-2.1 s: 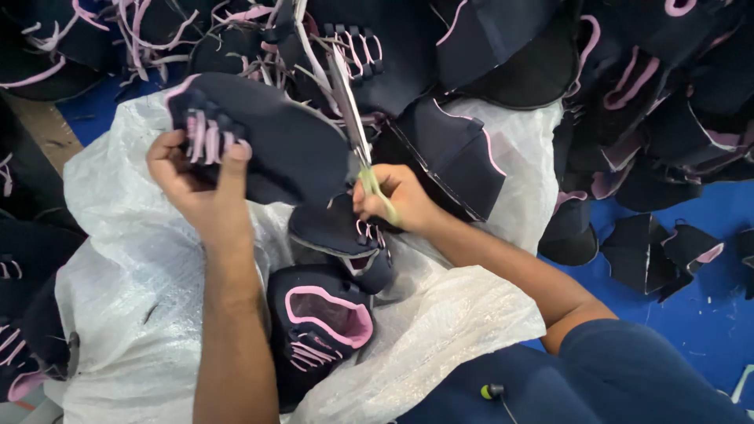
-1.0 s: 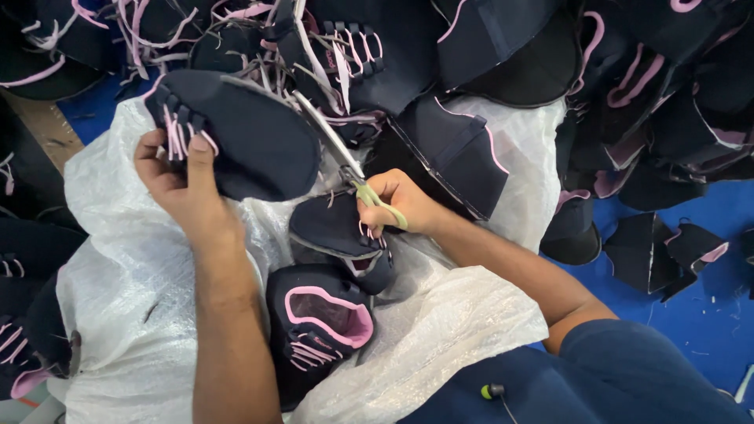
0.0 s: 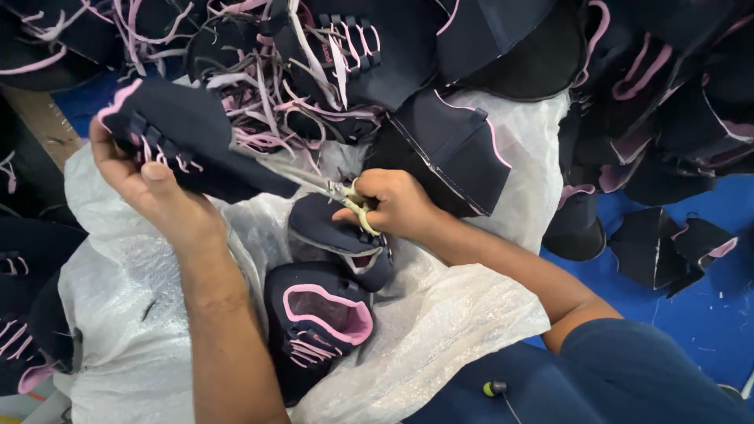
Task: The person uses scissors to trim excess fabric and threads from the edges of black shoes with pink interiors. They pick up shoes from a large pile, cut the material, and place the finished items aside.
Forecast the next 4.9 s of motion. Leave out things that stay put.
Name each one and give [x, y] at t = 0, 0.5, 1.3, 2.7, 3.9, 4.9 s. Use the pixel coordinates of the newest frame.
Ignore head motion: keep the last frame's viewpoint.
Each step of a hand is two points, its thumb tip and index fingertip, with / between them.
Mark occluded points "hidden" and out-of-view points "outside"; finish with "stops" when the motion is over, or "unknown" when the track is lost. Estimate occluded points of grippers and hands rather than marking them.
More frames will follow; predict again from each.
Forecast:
scissors with pale yellow-green handles: [332, 190] [334, 198] [336, 190] [346, 170] [391, 109] [397, 129]
black shoe upper with pink lining and laces: [188, 139] [195, 161] [185, 155] [244, 130] [319, 109] [321, 132]
left hand: [153, 171]/[100, 115] [213, 167]/[128, 139] [205, 136]/[144, 145] [269, 144]/[253, 127] [328, 185]/[327, 164] [303, 192]/[301, 183]
right hand: [338, 222]/[365, 202] [340, 222]/[364, 204] [341, 237]/[367, 206] [340, 208]/[362, 195] [371, 154]/[369, 163] [365, 181]/[367, 179]

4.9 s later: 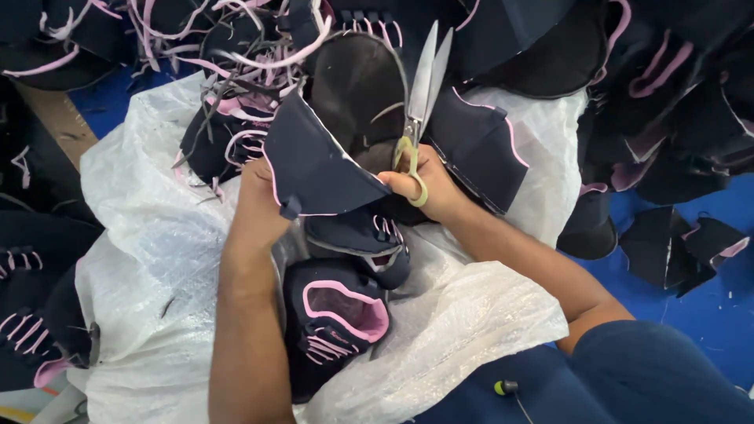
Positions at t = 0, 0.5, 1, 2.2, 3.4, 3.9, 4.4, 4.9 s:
scissors with pale yellow-green handles: [412, 127] [408, 119] [356, 166] [361, 159] [357, 174] [349, 172] stops
black shoe upper with pink lining and laces: [336, 130] [337, 177] [218, 158] [225, 149] [102, 67] hidden hidden hidden
black shoe upper with pink lining and laces: [224, 141] [224, 141] [224, 141] [224, 141] [224, 141] [224, 141] [48, 88] [130, 78]
left hand: [316, 189]/[315, 181] [332, 166]/[328, 164] [235, 164]/[245, 166] [244, 159]/[266, 157] [229, 104]/[217, 93] [173, 112]/[142, 94] [91, 132]/[46, 124] [188, 132]/[109, 94]
right hand: [379, 179]/[381, 177] [375, 173]/[388, 172] [353, 220]/[366, 183] [353, 203]/[370, 192] [354, 203]/[373, 195] [349, 204]/[363, 192] stops

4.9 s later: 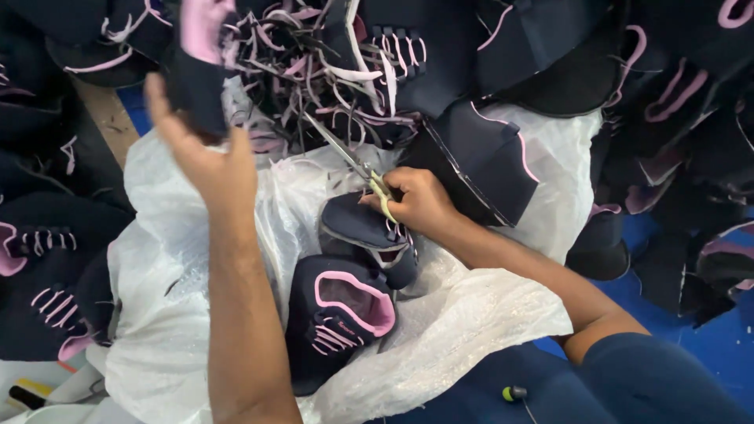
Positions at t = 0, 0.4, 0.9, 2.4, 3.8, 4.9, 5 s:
scissors with pale yellow-green handles: [366, 173] [368, 171] [375, 166] [375, 160] [368, 169] [342, 197] [345, 196]
black shoe upper with pink lining and laces: [198, 65] [205, 70] [263, 132] [291, 150] [211, 88] [253, 105] [258, 103]
left hand: [221, 127]/[156, 87] [199, 122]/[207, 129] [229, 157]/[236, 164] [352, 173]/[308, 169] [248, 152]/[215, 106] [189, 138]/[202, 101] [188, 136]/[205, 104]
right hand: [364, 203]/[381, 194] [363, 202]/[381, 192] [366, 199]/[380, 191] [369, 193]/[380, 188] [363, 199]/[376, 190] [361, 237]/[373, 200] [361, 237]/[379, 200]

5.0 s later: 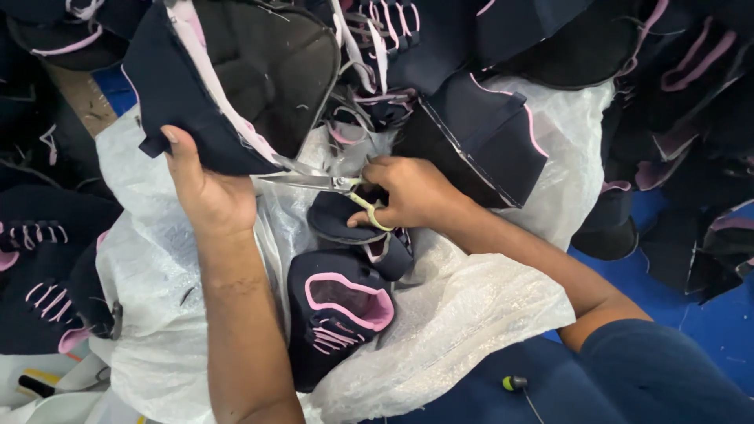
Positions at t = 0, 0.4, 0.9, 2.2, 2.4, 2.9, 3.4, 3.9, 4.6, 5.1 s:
scissors with pale yellow-green handles: [335, 184] [332, 184] [334, 193] [348, 175] [349, 167] [356, 163] [362, 164] [358, 165] [350, 172] [359, 165]
black shoe upper with pink lining and laces: [230, 88] [217, 92] [270, 101] [246, 105] [258, 97] [268, 97] [289, 103] [295, 99] [276, 100] [294, 110]
left hand: [154, 132]/[171, 94] [139, 147]/[194, 119] [169, 142]/[190, 86] [197, 152]/[214, 114] [249, 148]/[228, 123] [272, 145]/[244, 116] [309, 156]/[289, 125] [281, 148]/[257, 110] [249, 149]/[225, 121] [251, 150]/[271, 125]
right hand: [354, 227]/[372, 186] [350, 224]/[368, 182] [357, 225]/[363, 184] [356, 208]/[377, 191] [353, 214]/[378, 186] [358, 200]/[378, 188] [363, 200]/[384, 192] [357, 213]/[363, 181] [362, 223]/[378, 196] [358, 200]/[377, 189]

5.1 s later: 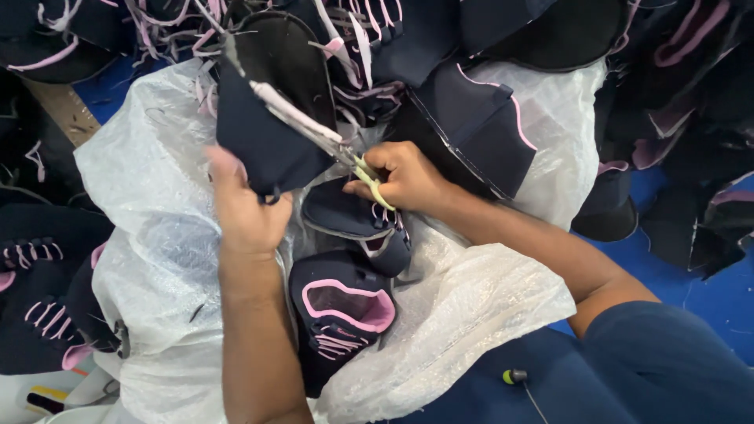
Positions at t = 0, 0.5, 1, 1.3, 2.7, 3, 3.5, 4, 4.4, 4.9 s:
scissors with pale yellow-green handles: [349, 157] [336, 163] [343, 165] [347, 164] [355, 152] [357, 155] [361, 138] [369, 128] [364, 129] [350, 152]
black shoe upper with pink lining and laces: [277, 104] [218, 106] [250, 97] [253, 93] [283, 101] [283, 102] [300, 97] [313, 97] [309, 100] [284, 95]
left hand: [235, 148]/[255, 121] [202, 157]/[218, 142] [261, 146]/[256, 126] [258, 145]/[254, 117] [307, 150]/[299, 129] [301, 149]/[290, 127] [331, 158]/[299, 130] [343, 166]/[318, 137] [338, 163]/[317, 139] [312, 154]/[300, 137]
right hand: [350, 193]/[369, 181] [347, 192]/[369, 176] [353, 219]/[372, 178] [352, 199]/[374, 183] [353, 204]/[360, 175] [353, 194]/[371, 189] [356, 190]/[368, 179] [363, 178]/[369, 175] [357, 171]/[363, 174] [351, 203]/[358, 189]

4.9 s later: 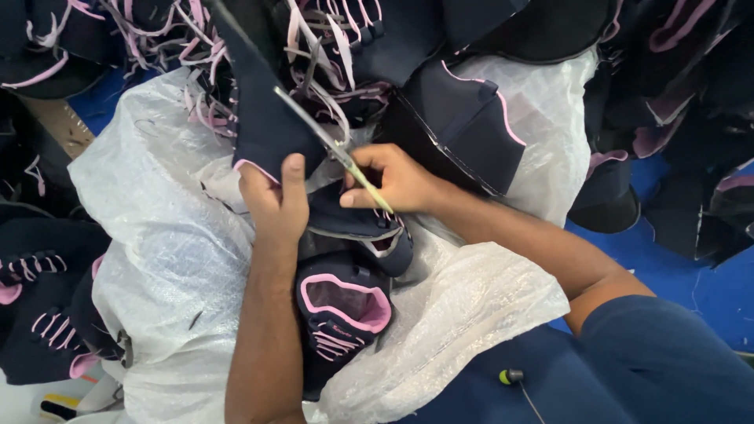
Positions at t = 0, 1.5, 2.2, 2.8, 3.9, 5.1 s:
scissors with pale yellow-green handles: [342, 153] [350, 150] [385, 103] [404, 77] [349, 125] [334, 145]
black shoe upper with pink lining and laces: [271, 100] [176, 105] [261, 109] [319, 128] [319, 221] [282, 198]
left hand: [302, 157]/[291, 141] [133, 190]/[185, 186] [182, 168]/[229, 155] [261, 152]/[198, 112] [290, 169]/[284, 146] [210, 161]/[234, 146]
right hand: [345, 203]/[352, 189] [347, 199]/[357, 178] [361, 161]/[365, 142] [374, 128]/[362, 128] [358, 181]/[352, 161] [356, 154]/[369, 136]

